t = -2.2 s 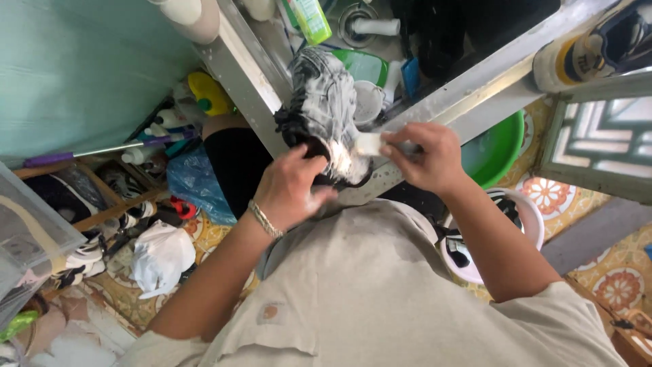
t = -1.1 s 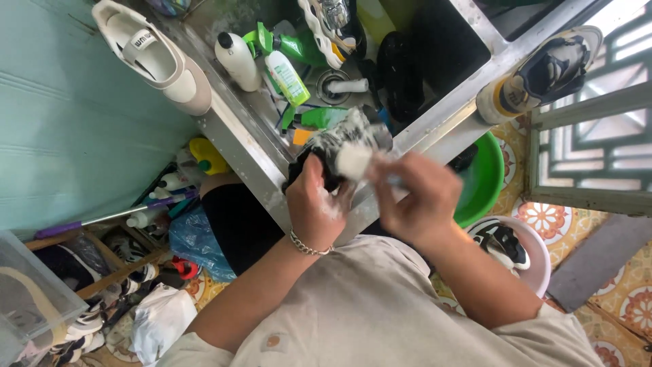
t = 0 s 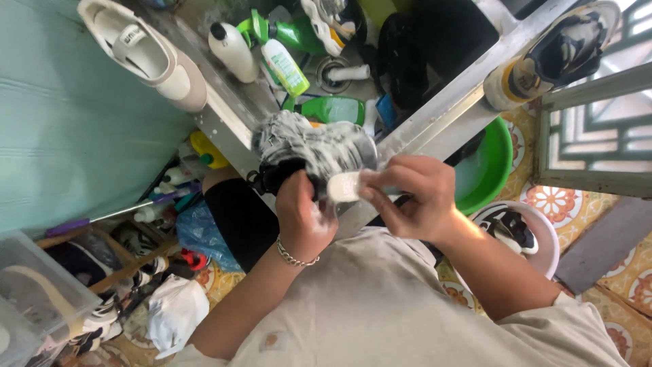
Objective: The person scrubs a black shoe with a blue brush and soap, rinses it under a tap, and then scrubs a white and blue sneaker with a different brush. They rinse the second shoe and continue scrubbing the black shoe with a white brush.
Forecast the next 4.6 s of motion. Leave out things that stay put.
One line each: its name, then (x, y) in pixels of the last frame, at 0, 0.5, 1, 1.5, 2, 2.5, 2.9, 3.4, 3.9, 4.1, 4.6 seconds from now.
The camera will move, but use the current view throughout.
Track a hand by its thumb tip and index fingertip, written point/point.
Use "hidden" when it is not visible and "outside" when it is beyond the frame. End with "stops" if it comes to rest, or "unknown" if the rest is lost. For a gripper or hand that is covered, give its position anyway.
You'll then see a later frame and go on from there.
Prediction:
black sneaker: (311, 153) (307, 159) (287, 151) (273, 155) (279, 166) (269, 191) (289, 192) (288, 187) (280, 173) (273, 168) (322, 151)
white scrub brush: (354, 188) (341, 144) (313, 157) (323, 174) (347, 118) (341, 145) (357, 94) (339, 94) stops
dark blue-black handled brush: hidden hidden hidden hidden hidden hidden hidden (368, 64) (352, 116) (345, 139) (328, 171)
left hand: (320, 192)/(315, 190) (313, 156)/(290, 147) (272, 157)/(257, 151) (269, 162)/(253, 155) (276, 197)/(261, 198) (275, 220)/(261, 221) (265, 193)/(258, 209) (270, 193)/(270, 201) (273, 175)/(269, 183) (247, 177)/(255, 181) (260, 158)/(310, 148)
right hand: (372, 175)/(380, 184) (346, 152)/(348, 151) (319, 171)/(323, 165) (329, 186)/(328, 183) (364, 134)/(358, 124) (345, 139)/(342, 133) (370, 94)/(379, 93) (383, 82)/(384, 61) (348, 150)/(351, 147) (362, 144)/(359, 136) (351, 185)/(346, 177)

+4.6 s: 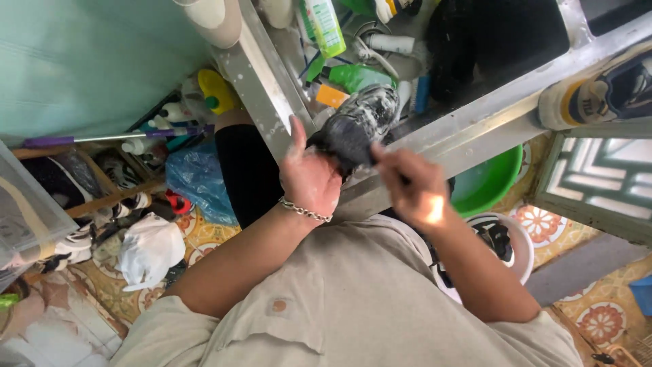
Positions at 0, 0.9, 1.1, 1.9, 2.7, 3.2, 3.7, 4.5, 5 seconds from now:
black sneaker: (359, 122) (366, 122) (364, 130) (357, 141) (354, 149) (358, 137) (381, 133) (350, 121) (342, 129)
dark blue-black handled brush: (357, 145) (373, 137) (396, 128) (354, 183) (427, 115) (359, 158) (439, 98) (344, 161) (350, 129)
left hand: (291, 113)/(344, 114) (283, 118)/(338, 117) (280, 116)/(339, 119) (380, 212)/(375, 183) (369, 217)/(375, 194) (389, 208)/(380, 186) (285, 132)/(367, 129) (272, 93)/(332, 97) (272, 99)/(311, 103)
right hand: (378, 165)/(374, 156) (385, 162)/(383, 163) (408, 150)/(406, 150) (397, 188)/(389, 179) (440, 134)/(440, 136) (398, 172)/(395, 170) (440, 137)/(433, 141) (371, 163)/(367, 165) (377, 148)/(379, 156)

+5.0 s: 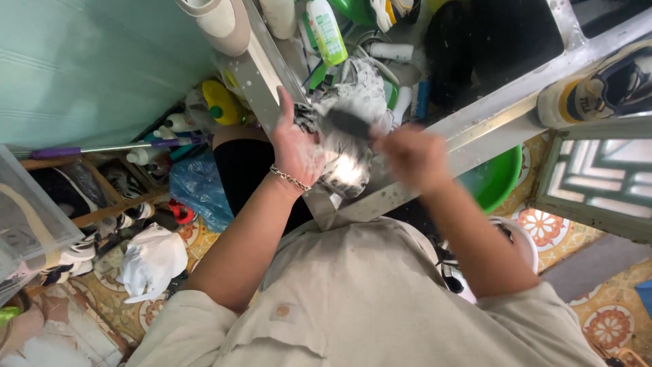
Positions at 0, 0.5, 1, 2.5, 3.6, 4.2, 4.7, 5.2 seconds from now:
black sneaker: (348, 127) (352, 123) (378, 120) (347, 110) (345, 112) (380, 102) (360, 100) (369, 84)
dark blue-black handled brush: (357, 126) (370, 142) (360, 157) (345, 172) (371, 159) (383, 161) (457, 97) (391, 184)
left hand: (281, 99)/(316, 104) (284, 85)/(334, 91) (295, 128)/(359, 120) (260, 114)/(324, 107) (357, 168)/(343, 147) (326, 118)/(358, 101) (315, 134)/(340, 114) (325, 132)/(321, 121)
right hand: (383, 144)/(386, 152) (395, 154)/(390, 152) (413, 179)/(396, 160) (373, 169)/(372, 171) (396, 171)/(394, 172) (399, 172)/(397, 168) (454, 128)/(451, 130) (420, 126)/(389, 142)

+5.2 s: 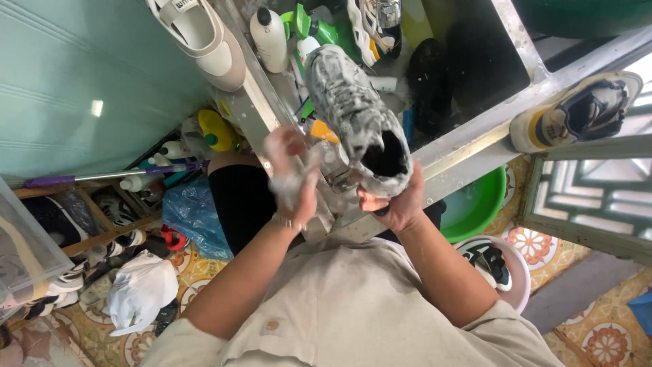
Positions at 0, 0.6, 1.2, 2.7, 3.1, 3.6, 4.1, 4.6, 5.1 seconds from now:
black sneaker: (357, 117) (308, 89) (328, 93) (361, 91) stops
dark blue-black handled brush: (379, 209) (365, 150) (403, 130) (371, 147) (367, 146) (369, 169) (375, 143) (370, 142) (376, 140)
left hand: (317, 161)/(313, 151) (280, 99)/(306, 91) (308, 95)/(314, 97) (346, 85)/(345, 81) (343, 84)/(345, 86) (347, 94)/(346, 85) (344, 87)/(349, 89) (342, 86)/(340, 81) (341, 78)/(342, 79)
right hand: (404, 154)/(376, 170) (379, 161)/(379, 157) (437, 153)/(423, 136) (376, 152)/(378, 161) (376, 161)/(379, 167) (376, 178)/(375, 183) (381, 147)/(376, 154) (376, 142)/(375, 152) (380, 141)/(379, 153)

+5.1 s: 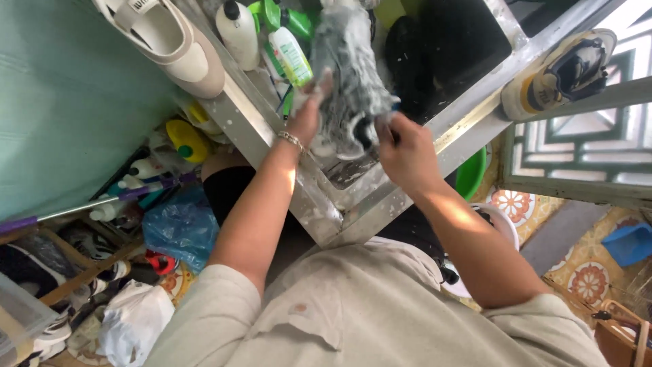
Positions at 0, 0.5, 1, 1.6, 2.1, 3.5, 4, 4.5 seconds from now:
black sneaker: (346, 84) (348, 86) (346, 89) (341, 86) (347, 87) (316, 70) (367, 91) (381, 86)
dark blue-black handled brush: (375, 129) (370, 113) (371, 119) (371, 124) (370, 127) (315, 107) stops
left hand: (327, 69)/(325, 71) (332, 84)/(334, 81) (329, 78)/(325, 82) (323, 76)/(315, 79) (331, 74)/(334, 75) (295, 83)/(298, 80) (308, 16)/(295, 13) outside
right hand: (378, 130)/(379, 142) (375, 109)/(371, 119) (374, 116)/(370, 119) (377, 130)/(382, 141) (385, 124)/(390, 128) (370, 89)/(370, 97) (347, 48)/(373, 46) (360, 52)/(381, 46)

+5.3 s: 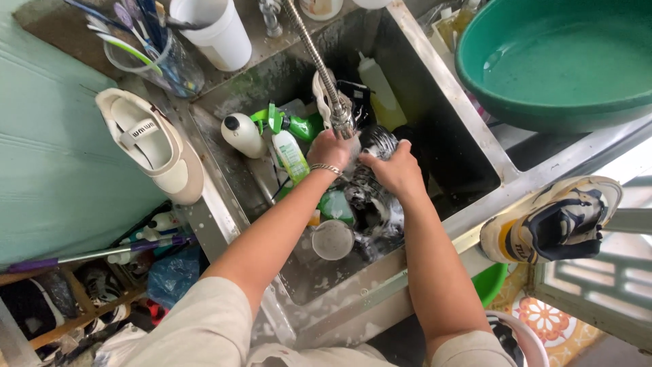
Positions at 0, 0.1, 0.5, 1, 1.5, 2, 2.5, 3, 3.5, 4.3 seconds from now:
black sneaker: (375, 194) (368, 195) (356, 181) (363, 150) (363, 141) (372, 134) (379, 128) (358, 136) (361, 154) (350, 175)
left hand: (344, 133)/(347, 143) (337, 143)/(339, 151) (344, 138)/(342, 141) (349, 138)/(348, 128) (345, 134)/(346, 128) (332, 155)/(341, 125) (347, 140)/(346, 152) (323, 142)/(324, 136) (339, 132)/(350, 145) (342, 152)/(345, 169)
right hand: (357, 157)/(401, 147) (351, 157)/(392, 147) (356, 136)/(372, 139) (372, 116)/(382, 124) (379, 113)/(386, 123) (389, 109)/(395, 120) (394, 106)/(402, 120) (364, 122)/(382, 100) (374, 115)/(377, 124) (373, 121)/(376, 133)

